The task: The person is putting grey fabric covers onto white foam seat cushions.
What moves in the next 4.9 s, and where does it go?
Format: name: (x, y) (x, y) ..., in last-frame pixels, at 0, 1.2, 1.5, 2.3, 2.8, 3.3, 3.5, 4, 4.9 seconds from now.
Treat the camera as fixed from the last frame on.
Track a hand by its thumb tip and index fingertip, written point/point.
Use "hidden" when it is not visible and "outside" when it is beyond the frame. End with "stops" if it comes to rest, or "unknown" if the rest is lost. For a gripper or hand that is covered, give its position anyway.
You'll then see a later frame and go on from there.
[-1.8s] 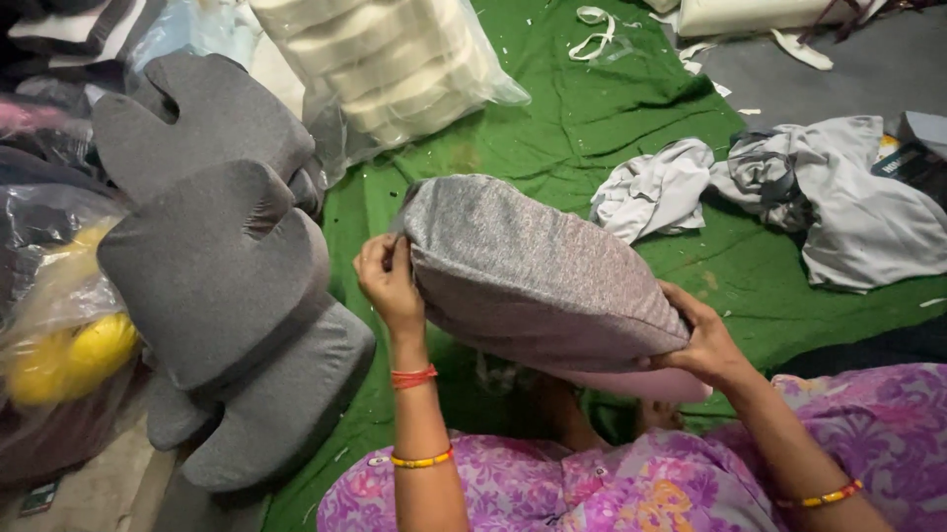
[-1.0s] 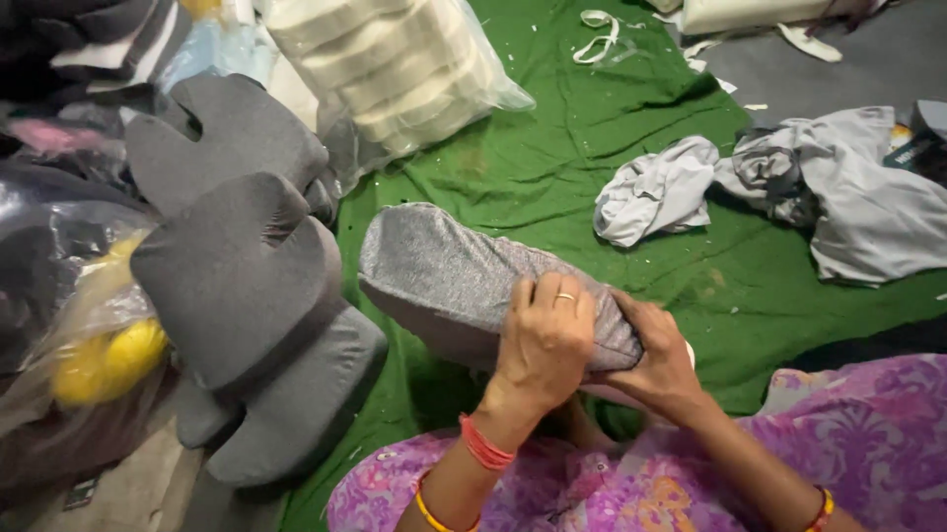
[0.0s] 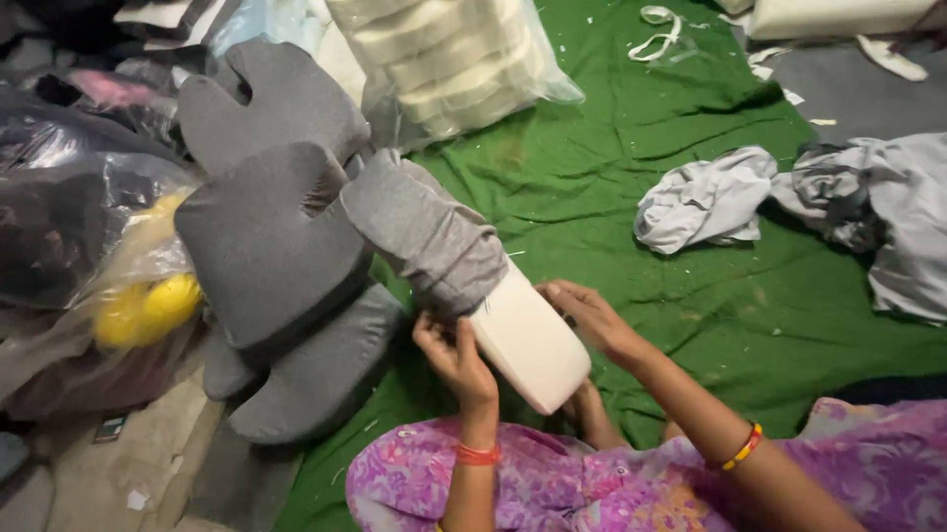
white foam seat cushion with grey fabric cover: (466, 281) (508, 301) (515, 301) (621, 284) (629, 284) (628, 285) (636, 283) (616, 289) (604, 290)
left hand: (492, 328)/(443, 310) (491, 361)/(472, 341) (476, 346)/(461, 327) (549, 261)/(553, 252) (567, 281)/(565, 271) (566, 286)/(567, 278) (562, 292)/(565, 282) (535, 287)/(534, 282) (589, 369)/(553, 313)
right hand: (549, 293)/(533, 294) (560, 333)/(547, 298) (564, 364)/(562, 300) (646, 331)/(660, 260) (653, 337)/(660, 285) (654, 333)/(663, 283) (661, 327)/(669, 277) (649, 341)/(653, 285) (634, 333)/(654, 291)

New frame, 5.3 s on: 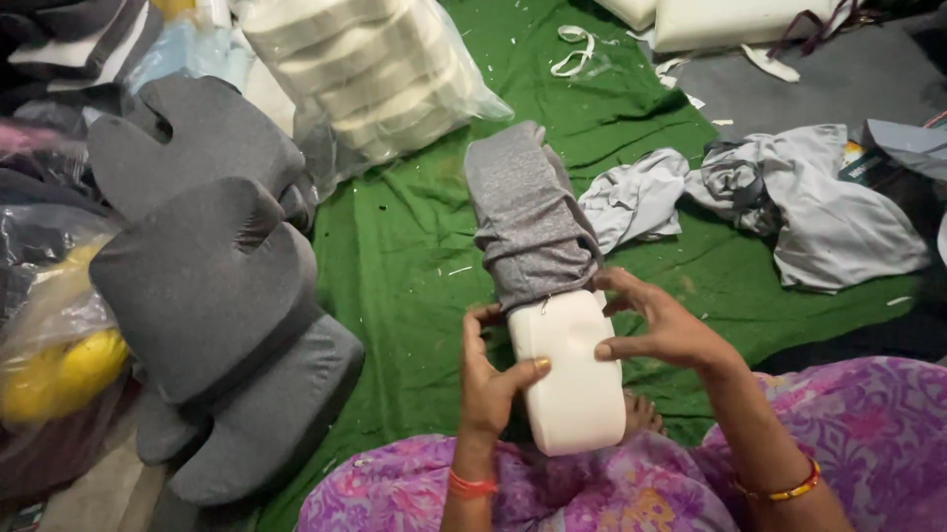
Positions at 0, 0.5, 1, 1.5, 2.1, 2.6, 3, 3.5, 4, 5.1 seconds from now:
white foam seat cushion with grey fabric cover: (545, 288) (539, 287) (528, 276) (555, 259) (514, 257) (489, 248) (470, 309) (452, 323) (474, 324) (547, 293)
left hand: (541, 359)/(497, 308) (555, 352)/(517, 327) (530, 311)/(500, 317) (606, 347)/(547, 298) (514, 300)/(506, 305) (542, 320)/(524, 314) (404, 332)/(363, 341) (505, 309)/(484, 295) (476, 299)/(471, 293) (554, 319)/(520, 277)
right hand: (599, 349)/(589, 288) (583, 349)/(609, 324) (583, 372)/(595, 320) (626, 347)/(644, 301) (558, 339)/(578, 311) (545, 273)/(560, 263) (463, 399)/(456, 381) (528, 334)/(537, 301) (559, 311)/(577, 286) (596, 304)/(595, 283)

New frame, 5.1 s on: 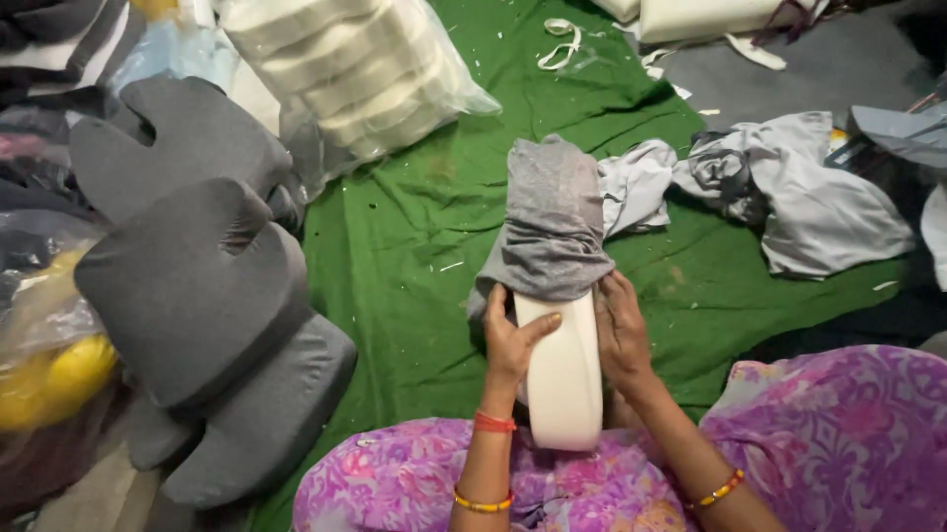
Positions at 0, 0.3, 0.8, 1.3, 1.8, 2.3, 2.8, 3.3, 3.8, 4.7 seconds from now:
white foam seat cushion with grey fabric cover: (552, 288) (545, 298) (531, 312) (526, 309) (554, 316) (548, 322) (510, 330) (508, 324) (520, 323) (551, 293)
left hand: (558, 314)/(525, 273) (553, 350)/(520, 293) (545, 385)/(508, 322) (549, 390)/(495, 320) (544, 332)/(517, 284) (551, 365)/(514, 307) (556, 393)/(473, 332) (541, 398)/(485, 337) (527, 383)/(481, 336) (516, 336)/(499, 299)
right hand: (602, 300)/(600, 279) (597, 295)/(598, 276) (583, 302)/(587, 270) (575, 307)/(563, 301) (598, 302)/(597, 289) (596, 277)/(590, 255) (553, 295)/(549, 269) (546, 287)/(542, 262) (550, 289)/(551, 286) (560, 335)/(592, 322)

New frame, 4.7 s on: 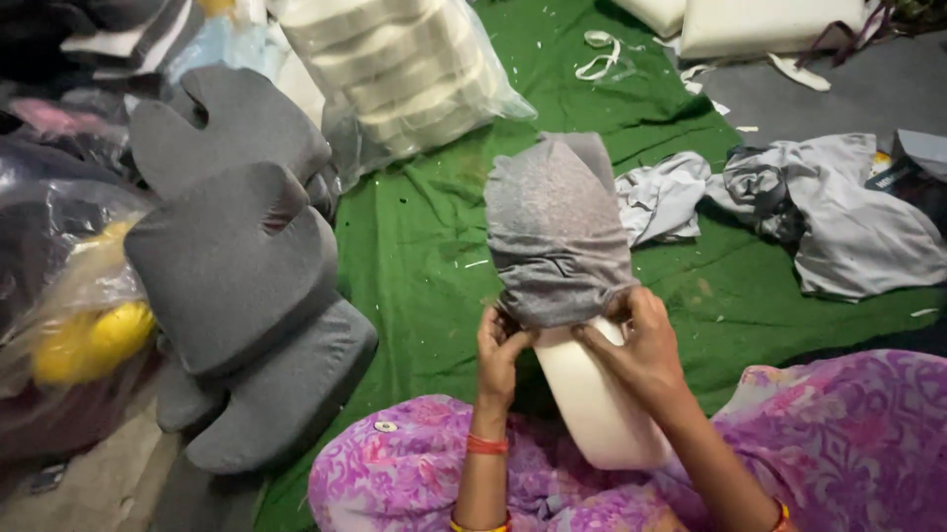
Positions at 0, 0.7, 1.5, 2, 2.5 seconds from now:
white foam seat cushion with grey fabric cover: (573, 296) (531, 246) (506, 231) (497, 233) (469, 265)
left hand: (534, 336)/(519, 299) (550, 317)/(537, 306) (474, 308)/(466, 316) (516, 341)/(503, 353) (408, 282)/(410, 287)
right hand: (579, 336)/(613, 325) (537, 245)/(552, 227) (511, 318)/(518, 308) (518, 301)/(522, 275) (485, 363)/(503, 331)

